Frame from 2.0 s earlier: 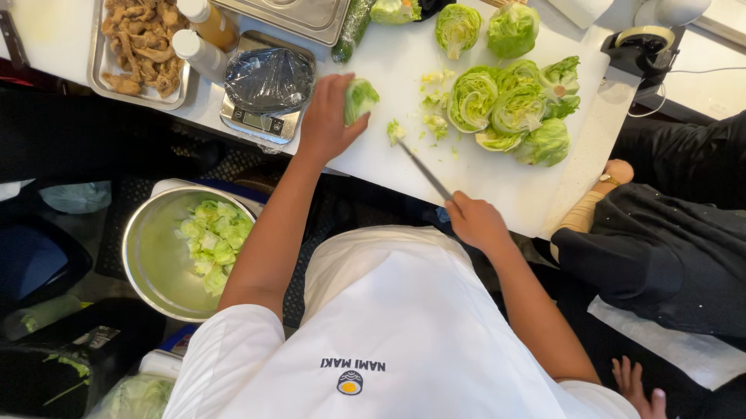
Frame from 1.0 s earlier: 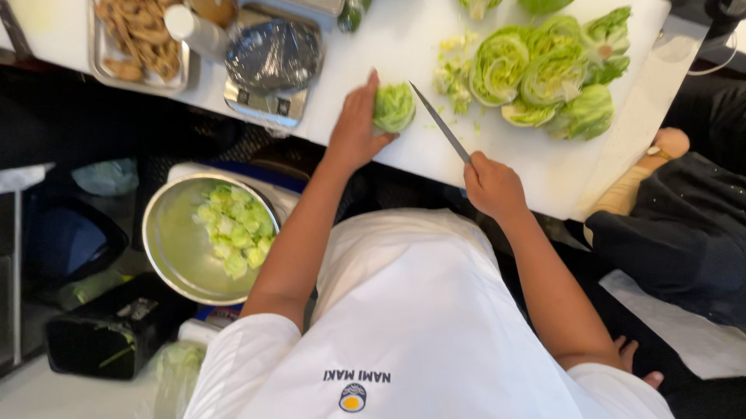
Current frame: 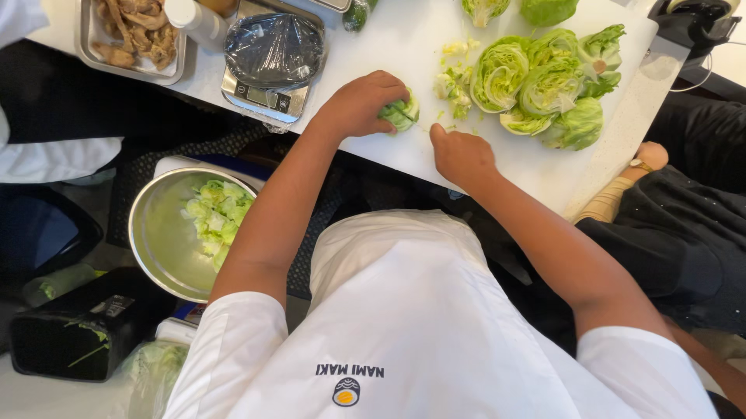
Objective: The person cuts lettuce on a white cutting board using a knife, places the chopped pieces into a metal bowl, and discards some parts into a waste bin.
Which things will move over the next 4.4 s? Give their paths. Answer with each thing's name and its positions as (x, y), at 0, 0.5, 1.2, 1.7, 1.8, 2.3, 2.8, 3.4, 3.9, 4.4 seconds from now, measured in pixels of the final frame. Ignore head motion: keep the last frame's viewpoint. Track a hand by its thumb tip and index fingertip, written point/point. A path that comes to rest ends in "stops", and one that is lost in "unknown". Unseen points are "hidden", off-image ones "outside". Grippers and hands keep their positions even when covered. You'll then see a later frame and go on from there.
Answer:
kitchen knife: (422, 126) (473, 161) (426, 139) (403, 118) (404, 119) (444, 173) (471, 148) (471, 139) (465, 131) (421, 118)
lettuce half: (399, 111) (391, 106) (397, 107) (401, 110) (401, 110) (396, 99) (407, 62) (366, 49) (302, 102) (184, 254)
left hand: (391, 133)/(403, 103) (391, 129)/(393, 93) (396, 128)/(383, 108) (395, 129)/(385, 110) (395, 134)/(385, 107) (414, 140)/(410, 114) (417, 91)/(424, 64) (370, 38)/(362, 19) (283, 98)/(281, 74) (174, 251)/(169, 238)
right hand: (442, 145)/(444, 143) (501, 182)/(507, 182) (445, 175)/(454, 178) (422, 158)/(428, 155) (422, 157)/(427, 154) (466, 204)/(472, 203) (476, 176)/(482, 187) (472, 167)/(473, 179) (467, 160)/(468, 172) (427, 145)/(433, 157)

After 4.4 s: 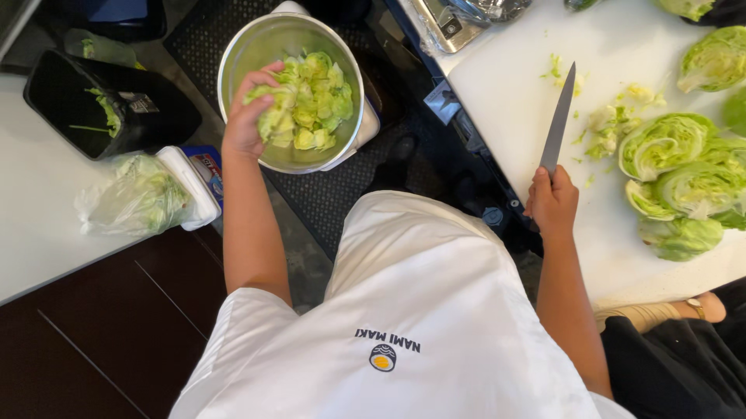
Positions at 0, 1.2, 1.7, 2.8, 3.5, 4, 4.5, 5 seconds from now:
kitchen knife: (554, 142) (612, 201) (569, 205) (565, 201) (536, 149) (551, 167) (543, 185) (541, 150)
small lettuce wedge: hidden hidden (686, 9) (562, 121) (543, 121) (505, 94) (504, 137) (514, 103)
left hand: (271, 100)/(273, 87) (602, 141)/(605, 82) (612, 38)/(616, 17) (557, 121)/(551, 96) (533, 127)/(526, 105) (496, 107)/(513, 76) (477, 146)/(514, 126) (493, 125)/(486, 94)
right hand: (540, 169)/(535, 182) (591, 228)/(580, 236) (579, 227)/(586, 232) (558, 227)/(555, 242) (527, 181)/(529, 191) (539, 195)/(542, 206) (533, 204)/(526, 219) (541, 185)/(548, 196)

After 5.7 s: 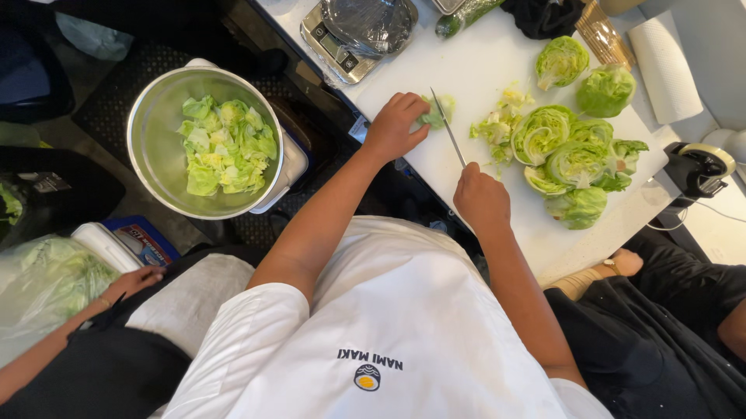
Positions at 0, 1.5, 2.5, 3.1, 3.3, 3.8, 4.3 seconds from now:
kitchen knife: (455, 143) (454, 152) (489, 174) (493, 183) (495, 181) (470, 161) (456, 139)
small lettuce wedge: (436, 112) (173, 125) hidden hidden hidden hidden hidden
small round lettuce half: (562, 62) (562, 62) (562, 62) (554, 67) (555, 66) (440, 85) (440, 81)
left hand: (425, 129)/(427, 112) (190, 111)/(187, 109) (435, 121)/(436, 98) (550, 58)/(567, 48) (554, 73)/(565, 47) (444, 77)/(434, 71) (444, 71)/(428, 71)
right hand: (463, 176)/(471, 183) (458, 167)/(452, 190) (490, 197)/(493, 206) (494, 206)/(492, 212) (490, 205)/(489, 210) (475, 191)/(483, 201) (461, 170)/(469, 177)

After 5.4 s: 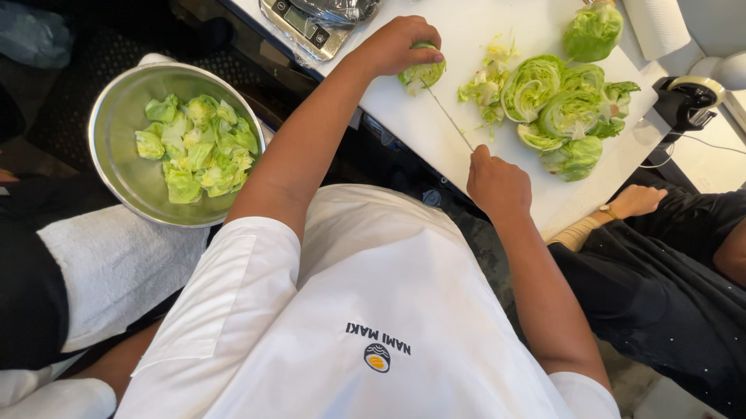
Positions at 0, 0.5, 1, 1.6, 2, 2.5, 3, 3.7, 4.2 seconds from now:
kitchen knife: (459, 132) (448, 116) (429, 135) (497, 128) (455, 115) (439, 97) (478, 159) (448, 117) (457, 95)
small round lettuce half: (422, 69) (427, 66) (384, 12) (419, 85) (419, 74) (423, 73) (419, 100) (430, 77) (438, 83)
left hand: (441, 61)/(436, 50) (445, 66)/(438, 49) outside/(379, 0) (403, 117)/(416, 109) (396, 96)/(398, 43) (407, 94)/(434, 65) (409, 116)/(431, 80) (423, 106)/(420, 76) (436, 121)/(424, 67)
right hand: (473, 160)/(483, 166) (462, 146)/(468, 145) (441, 162)/(452, 171) (493, 150)/(489, 169) (470, 142)/(482, 154) (450, 115)/(456, 120) (498, 183)/(505, 186) (460, 154)/(466, 160) (459, 132)/(466, 140)

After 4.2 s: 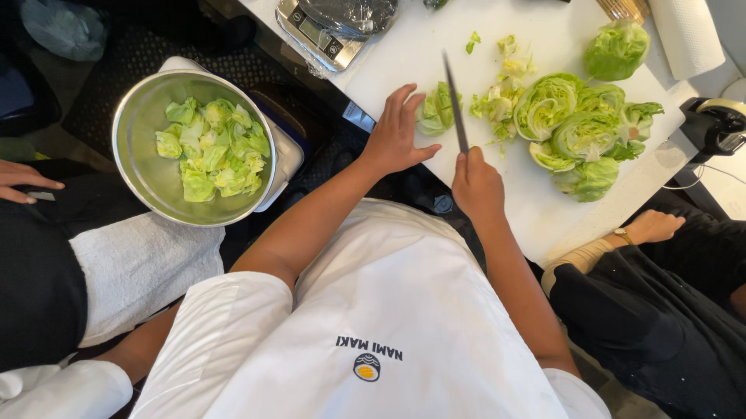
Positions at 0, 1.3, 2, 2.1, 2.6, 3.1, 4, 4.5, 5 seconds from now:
kitchen knife: (458, 120) (484, 139) (477, 145) (476, 149) (478, 157) (463, 162) (476, 171) (453, 146) (435, 160)
small round lettuce half: (438, 109) (153, 123) hidden hidden hidden hidden hidden hidden hidden
large leafy lettuce half: (548, 107) (548, 107) (548, 107) (543, 109) (542, 108) (427, 77) (446, 91) (451, 84) (448, 42)
left hand: (437, 146)/(424, 95) (161, 129)/(148, 120) (533, 104)/(561, 55) (521, 107)/(543, 76) (534, 108)/(551, 79) (434, 79)/(417, 45) (453, 99)/(450, 70) (463, 85)/(456, 57) (444, 63)/(437, 28)
right hand: (461, 156)/(468, 164) (471, 164)/(468, 174) (474, 171)/(473, 190) (471, 174)/(470, 191) (472, 176)/(469, 190) (468, 193)/(475, 202) (490, 206)/(497, 212) (470, 176)/(474, 179) (449, 183)/(457, 191)

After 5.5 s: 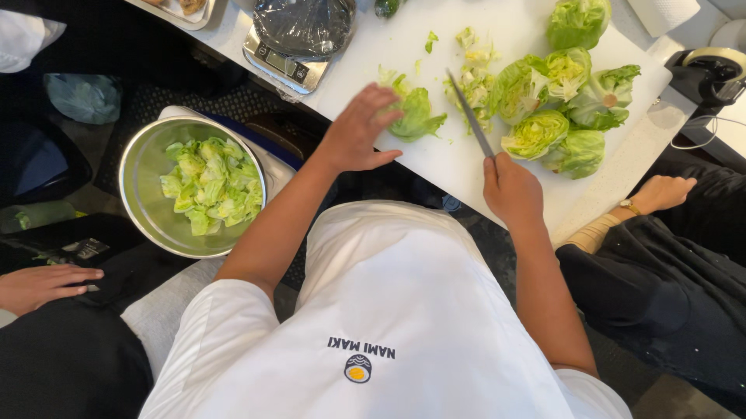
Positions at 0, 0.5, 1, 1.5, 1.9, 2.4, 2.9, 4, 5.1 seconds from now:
kitchen knife: (478, 132) (437, 130) (446, 140) (453, 129) (428, 126) (431, 106) (491, 132) (458, 143) (505, 135)
large leafy lettuce half: (411, 113) (413, 106) (411, 107) (411, 97) (414, 92) (414, 94) (430, 85) (210, 168) hidden
left hand: (397, 152)/(400, 113) (393, 125)/(418, 91) (392, 126)/(414, 93) (420, 127)/(392, 80) (406, 122)/(398, 95) (416, 130)/(393, 76) (433, 104)/(431, 68) (228, 172)/(199, 154) (436, 132)/(397, 87)
right hand: (485, 163)/(495, 173) (460, 158)/(463, 159) (461, 155)/(470, 158) (461, 163)/(471, 170) (445, 164)/(452, 166) (438, 141)/(448, 149) (487, 163)/(491, 178) (460, 165)/(461, 182) (497, 163)/(492, 176)

